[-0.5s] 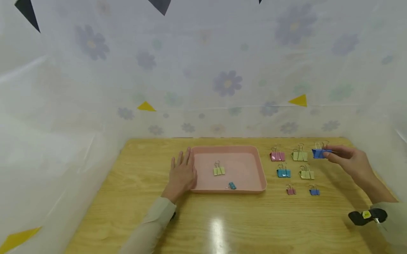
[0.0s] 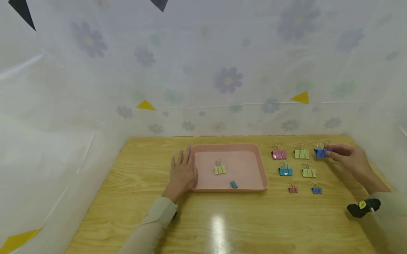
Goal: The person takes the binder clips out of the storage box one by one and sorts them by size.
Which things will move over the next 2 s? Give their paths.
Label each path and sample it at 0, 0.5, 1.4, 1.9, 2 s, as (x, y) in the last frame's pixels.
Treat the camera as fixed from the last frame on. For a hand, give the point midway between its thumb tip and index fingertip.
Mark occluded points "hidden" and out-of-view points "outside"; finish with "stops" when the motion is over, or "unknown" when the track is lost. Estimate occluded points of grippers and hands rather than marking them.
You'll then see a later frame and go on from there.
right hand: (328, 151) (328, 152) (327, 152) (334, 145) (333, 144)

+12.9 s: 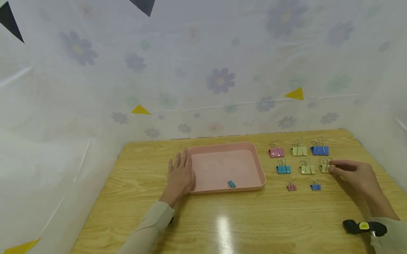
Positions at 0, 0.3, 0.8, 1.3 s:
right hand: (331, 165) (331, 166) (335, 162) (332, 154)

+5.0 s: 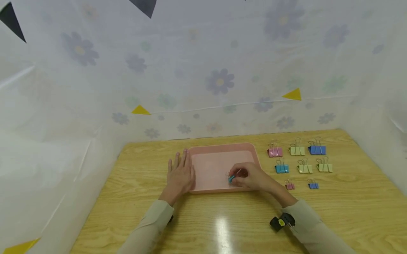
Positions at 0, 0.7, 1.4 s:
small teal binder clip: (231, 179) (244, 179) (264, 179)
right hand: (233, 180) (247, 179) (267, 179)

